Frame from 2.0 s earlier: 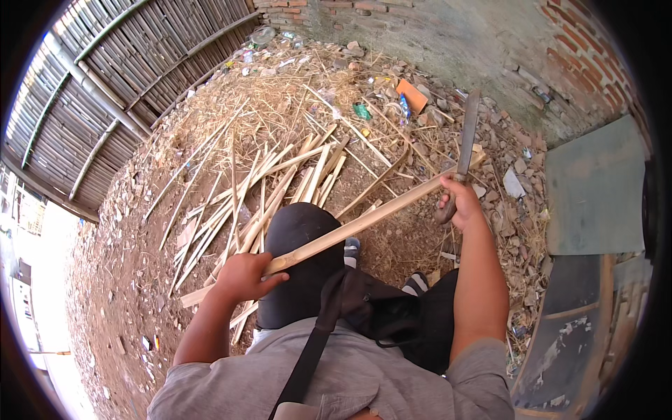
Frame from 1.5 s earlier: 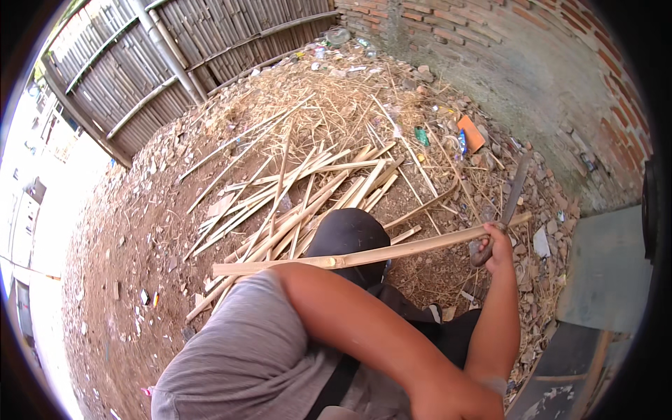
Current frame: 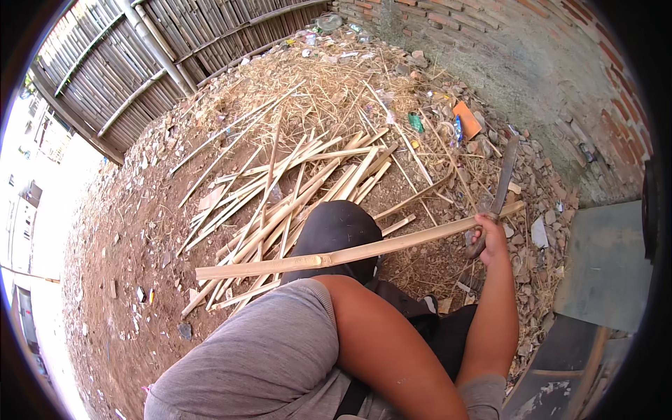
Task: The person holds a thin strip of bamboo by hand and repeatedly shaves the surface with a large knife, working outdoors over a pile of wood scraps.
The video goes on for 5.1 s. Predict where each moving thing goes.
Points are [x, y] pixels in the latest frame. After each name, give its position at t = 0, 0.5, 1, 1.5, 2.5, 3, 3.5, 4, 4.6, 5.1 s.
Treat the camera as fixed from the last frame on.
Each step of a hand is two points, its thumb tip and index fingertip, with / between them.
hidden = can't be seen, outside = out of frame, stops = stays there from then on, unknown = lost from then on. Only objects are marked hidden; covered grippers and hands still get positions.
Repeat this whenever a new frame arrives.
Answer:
large knife: [500, 194] [497, 198] [498, 199] [498, 198] [387, 226] [384, 224] [412, 221] [425, 183] [458, 197] [460, 203]
long bamboo strip: [368, 250] [366, 249] [366, 249] [369, 247] [380, 235] [378, 238] [379, 239] [379, 222] [384, 230] [387, 227]
left hand: outside outside outside outside/[457, 407] [299, 281]/[285, 274] [291, 283]/[270, 281] [289, 279]/[267, 280] [293, 278]/[274, 282] [294, 274]/[273, 277] [294, 275]/[275, 275]
right hand: [478, 215]/[479, 215] [477, 214]/[479, 215] [477, 215]/[479, 215] [477, 215]/[479, 215] [430, 259]/[440, 248] [430, 257]/[439, 244] [434, 251]/[439, 241] [450, 237]/[456, 229] [464, 237]/[472, 223] [464, 239]/[472, 226]

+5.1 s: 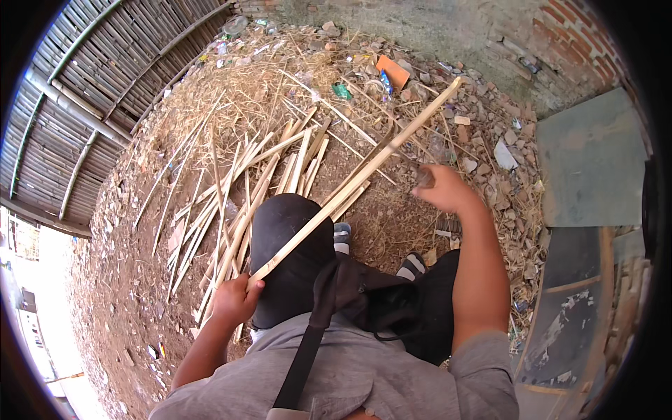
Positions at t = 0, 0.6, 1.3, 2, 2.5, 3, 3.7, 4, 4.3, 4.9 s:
large knife: [397, 153] [349, 180] [425, 149] [430, 138] [431, 138] [438, 138] [407, 158] [428, 145] [378, 174] [346, 175]
right hand: [414, 188]/[419, 171] [401, 201]/[407, 185] [433, 189]/[439, 169] [434, 177]/[442, 163] [433, 174]/[442, 162] [444, 168]/[453, 155] [417, 191]/[422, 177] [428, 179]/[437, 163] [404, 196]/[412, 174] [400, 196]/[408, 183]

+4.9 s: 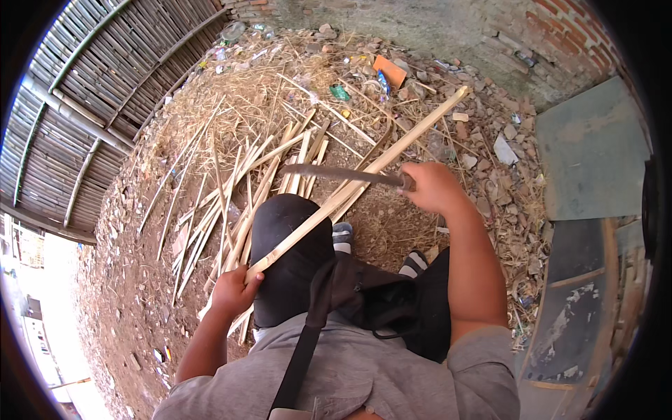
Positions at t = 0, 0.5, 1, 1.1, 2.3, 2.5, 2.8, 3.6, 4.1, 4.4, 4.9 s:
large knife: [349, 174] [347, 177] [363, 173] [385, 138] [439, 137] [333, 199] [417, 134] [384, 165] [398, 164] [372, 161] [407, 155]
right hand: [403, 194]/[411, 181] [398, 203]/[404, 186] [402, 203]/[404, 185] [421, 190]/[422, 179] [444, 162]/[449, 159] [400, 200]/[401, 190] [437, 166]/[441, 160] [406, 195]/[411, 185] [416, 191]/[416, 183] [409, 191]/[411, 184] [421, 182]/[421, 173]

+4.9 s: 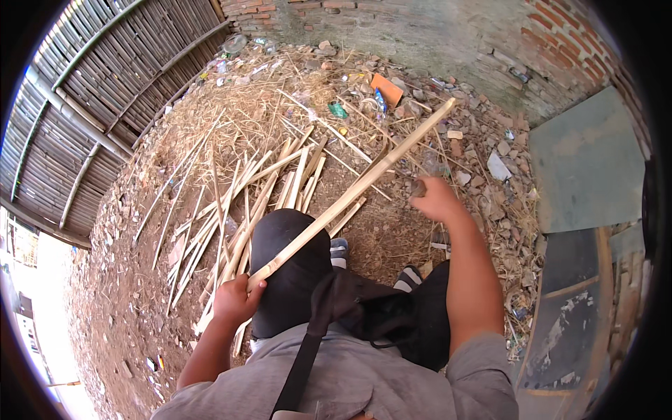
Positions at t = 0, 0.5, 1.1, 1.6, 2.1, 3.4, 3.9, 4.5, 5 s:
large knife: [400, 173] [402, 173] [366, 184] [363, 176] [396, 173] [369, 183] [370, 185] [382, 179] [368, 182]
right hand: [413, 199]/[413, 190] [412, 196]/[417, 193] [392, 206]/[397, 195] [393, 206]/[401, 200] [404, 199]/[409, 191] [391, 211]/[394, 201] [387, 214]/[391, 203] [399, 210]/[403, 204] [393, 212]/[395, 200]

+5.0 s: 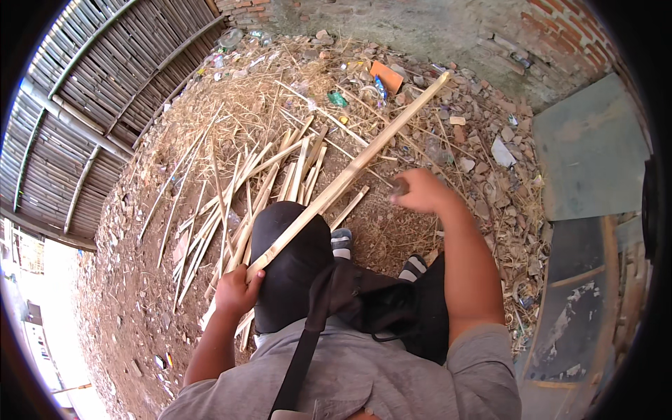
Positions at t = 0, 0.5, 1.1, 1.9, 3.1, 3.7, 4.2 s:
large knife: [370, 171] [334, 189] [331, 186] [437, 152] [324, 203] [324, 204] [365, 177]
long bamboo strip: [327, 196] [325, 200] [327, 195] [310, 223] [316, 211] [321, 222] [318, 218]
left hand: [262, 272]/[246, 281] [258, 273]/[241, 283] [259, 270]/[242, 279] [226, 297]/[213, 305] [247, 297]/[239, 301] [237, 294]/[235, 293] [241, 291]/[236, 292]
right hand: [396, 201]/[398, 188] [385, 210]/[390, 199] [381, 207]/[387, 196] [433, 178]/[445, 165] [381, 218]/[388, 205] [380, 218]/[386, 206] [391, 211]/[396, 199]

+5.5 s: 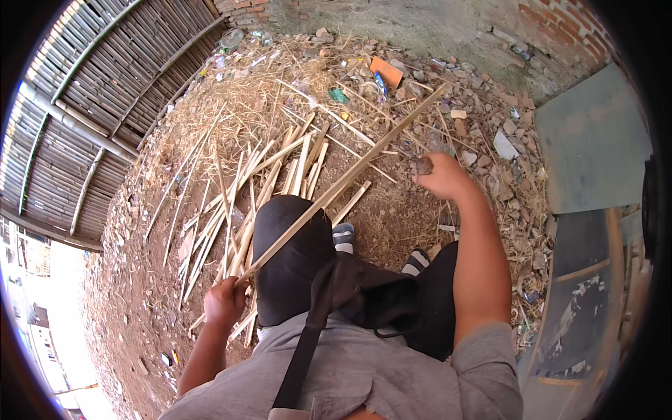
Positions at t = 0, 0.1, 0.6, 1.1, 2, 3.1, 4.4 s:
large knife: [404, 153] [346, 169] [342, 170] [342, 173] [479, 108] [493, 147] [487, 152]
long bamboo strip: [320, 204] [320, 206] [320, 204] [319, 210] [218, 201] [173, 208] [173, 208]
flat bamboo strip: hidden hidden hidden hidden [252, 311] [252, 311] [225, 331]
left hand: [245, 284]/[238, 286] [243, 284]/[237, 287] [243, 285]/[235, 286] [242, 283]/[232, 284] [184, 262]/[176, 264] [285, 284]/[273, 281] [232, 302]/[225, 309]
right hand: [419, 177]/[425, 173] [402, 189]/[411, 179] [404, 191]/[409, 181] [398, 195]/[407, 186] [472, 152]/[479, 155] [489, 169]/[492, 180] [481, 166]/[485, 177]

